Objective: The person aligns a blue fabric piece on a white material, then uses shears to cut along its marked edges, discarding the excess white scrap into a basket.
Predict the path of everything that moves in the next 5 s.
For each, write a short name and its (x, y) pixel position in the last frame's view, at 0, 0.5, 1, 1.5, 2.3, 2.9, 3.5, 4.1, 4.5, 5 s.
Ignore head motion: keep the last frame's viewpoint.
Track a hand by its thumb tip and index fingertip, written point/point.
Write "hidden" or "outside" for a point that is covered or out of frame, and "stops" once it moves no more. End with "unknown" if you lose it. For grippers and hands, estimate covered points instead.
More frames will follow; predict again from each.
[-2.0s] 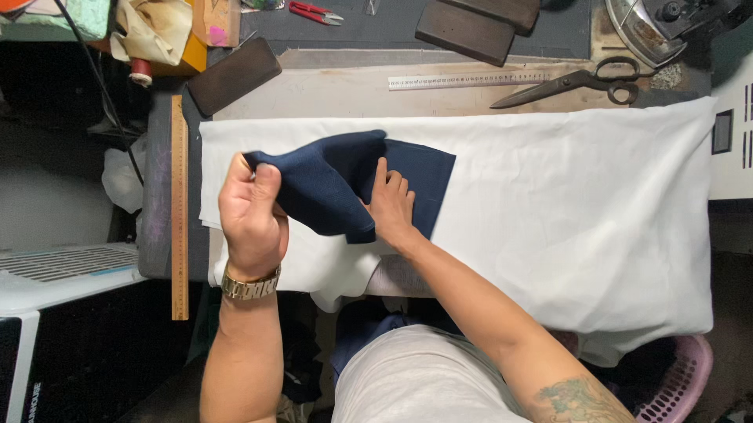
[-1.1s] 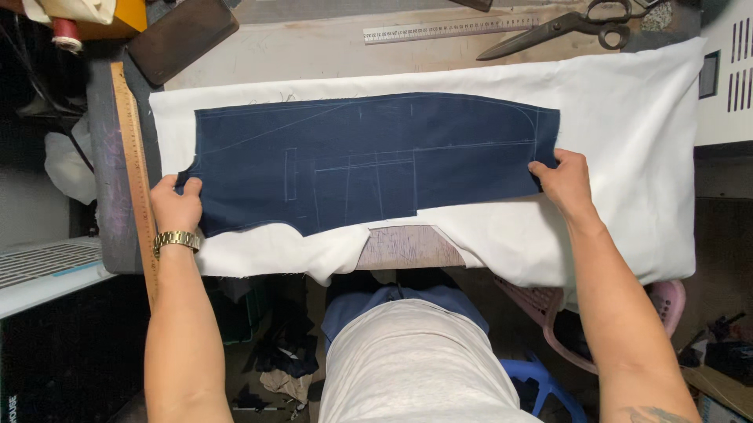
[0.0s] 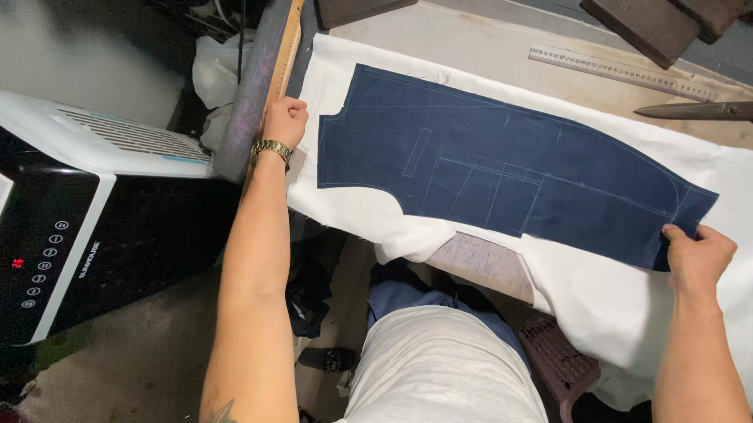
left hand: (302, 114)/(307, 108) (343, 124)/(333, 116) (335, 120)/(325, 119) (332, 118)/(325, 116) (333, 123)/(325, 121) (336, 120)/(330, 111) (428, 156)/(446, 137) (437, 147)/(455, 127) (423, 158)/(424, 138) (410, 143)/(410, 123)
right hand: (664, 225)/(692, 247) (659, 227)/(687, 245) (661, 227)/(695, 247) (664, 228)/(682, 243) (656, 231)/(669, 240) (668, 234)/(689, 218) (581, 198)/(585, 185) (588, 198)/(591, 184) (563, 200)/(571, 194) (620, 200)/(626, 190)

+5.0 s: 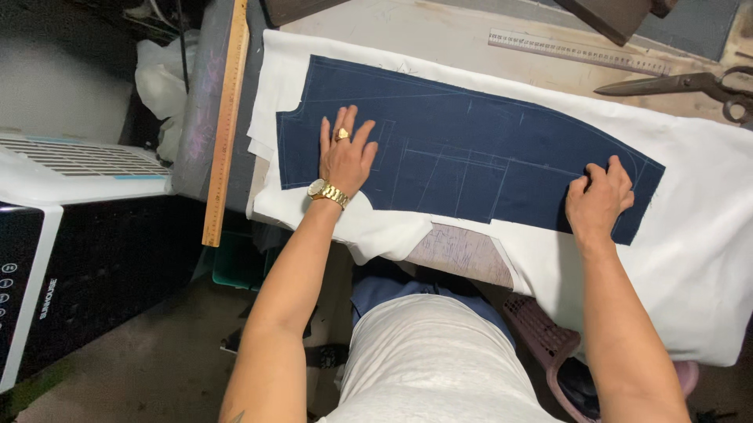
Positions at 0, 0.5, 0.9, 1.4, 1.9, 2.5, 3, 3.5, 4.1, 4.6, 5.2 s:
large white cloth: (559, 256) (559, 256) (559, 256) (559, 256) (559, 256) (571, 265) (640, 261) (566, 258) (535, 264) (566, 261) (566, 261)
large tailor's shears: (692, 83) (692, 83) (692, 83) (692, 83) (692, 83) (692, 83) (692, 83) (692, 83) (692, 83) (692, 83) (712, 79)
left hand: (375, 143)/(373, 122) (409, 136)/(407, 106) (379, 121)/(372, 93) (374, 128)/(373, 104) (373, 128)/(372, 106) (549, 248)/(568, 242) (637, 262)/(645, 265) (604, 227)/(620, 206) (599, 227)/(620, 205) (509, 179)/(526, 156) (395, 189)/(389, 166)
right hand: (584, 179)/(589, 169) (430, 154)/(435, 139) (648, 194)/(653, 189) (636, 218)/(654, 209) (619, 255)/(637, 248) (614, 335)/(613, 336) (588, 315)/(588, 311) (626, 263)/(621, 273) (634, 383)/(632, 380) (539, 186)/(554, 171) (691, 89)/(688, 71)

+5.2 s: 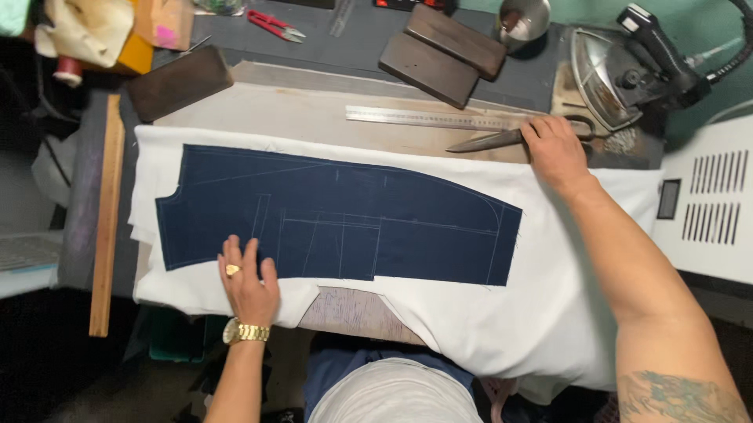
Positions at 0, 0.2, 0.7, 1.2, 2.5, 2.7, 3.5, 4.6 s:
large tailor's shears: (520, 136) (523, 130) (462, 270) (341, 332) (376, 364) (370, 362) (367, 358) (377, 365)
left hand: (268, 260)/(255, 240) (314, 298)/(315, 282) (418, 302)/(401, 269) (287, 297)/(308, 303) (347, 283)/(350, 281) stops
right hand: (530, 137)/(522, 124) (536, 131)/(531, 124) (453, 280)/(467, 297) (383, 384)/(377, 367) (360, 401)/(352, 409) (353, 396)/(349, 400) (347, 393)/(346, 395) (367, 398)/(360, 416)

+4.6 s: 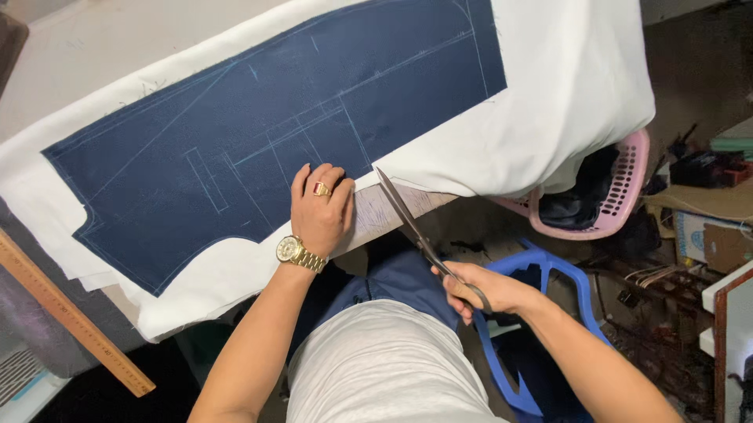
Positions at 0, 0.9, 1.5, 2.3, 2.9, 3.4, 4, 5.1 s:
large white cloth: (459, 147) (465, 164) (453, 154) (452, 159) (448, 161) (449, 160) (447, 163) (455, 169)
large tailor's shears: (426, 244) (448, 145) (440, 134) (428, 138) (423, 143) (421, 145) (406, 150) (383, 165)
left hand: (350, 188)/(351, 183) (368, 179)/(378, 183) stops
right hand: (439, 275)/(439, 294) (489, 155)/(502, 145) (486, 143)/(498, 124) (476, 148)/(485, 126) (470, 154)/(478, 133) (468, 155)/(474, 134) (452, 158)/(461, 135) (420, 170)/(438, 148)

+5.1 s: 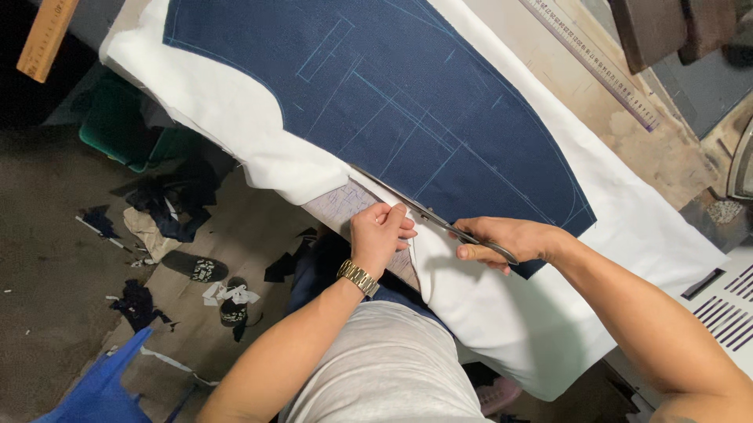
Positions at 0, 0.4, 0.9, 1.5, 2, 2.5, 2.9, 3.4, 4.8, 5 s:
large white cloth: (465, 282) (465, 282) (458, 279) (451, 275) (448, 268) (444, 266) (446, 270) (431, 267) (429, 251) (429, 252)
large tailor's shears: (433, 216) (423, 210) (415, 205) (397, 191) (384, 182) (373, 174) (375, 182) (319, 231) (296, 215) (298, 210)
left hand: (404, 208)/(407, 217) (339, 195)/(337, 192) (328, 190)/(324, 183) (313, 186)/(305, 177) (312, 186)/(303, 176) (310, 186)/(302, 178) (307, 184)/(303, 180) (219, 165)/(239, 165) (227, 154)/(241, 165) (228, 153)/(240, 165)
right hand: (449, 253)/(472, 256) (444, 249)/(465, 251) (435, 243)/(458, 245) (418, 228)/(442, 229) (404, 219)/(429, 219) (393, 214)/(417, 211) (392, 218)/(418, 227) (315, 272)/(320, 290) (276, 253)/(282, 270) (278, 253)/(291, 269)

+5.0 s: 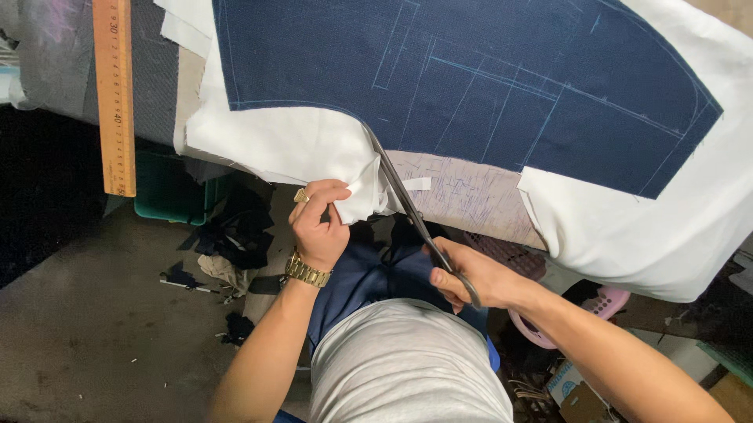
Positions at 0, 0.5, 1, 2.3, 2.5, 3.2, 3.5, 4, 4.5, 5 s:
large white cloth: (591, 217) (583, 216) (582, 194) (562, 212) (557, 209) (542, 218) (538, 216) (528, 217) (531, 222) (544, 230)
large tailor's shears: (416, 220) (429, 202) (438, 182) (417, 125) (414, 120) (393, 102) (372, 97) (349, 97) (334, 100) (296, 111)
left hand: (331, 191)/(350, 199) (330, 189)/(350, 195) (328, 190)/(350, 191) (324, 192)/(347, 188) (324, 186)/(338, 172) (323, 172)/(327, 160) (320, 170)/(321, 155) (317, 167)/(317, 151) (317, 168)/(316, 152) (316, 168)/(317, 158)
right hand: (424, 270)/(430, 277) (445, 249)/(451, 250) (462, 233)/(475, 231) (456, 165)/(482, 155) (454, 161)/(484, 149) (440, 145)/(462, 120) (420, 129)/(448, 112) (399, 127)/(426, 108) (379, 131)/(403, 119) (338, 140)/(374, 127)

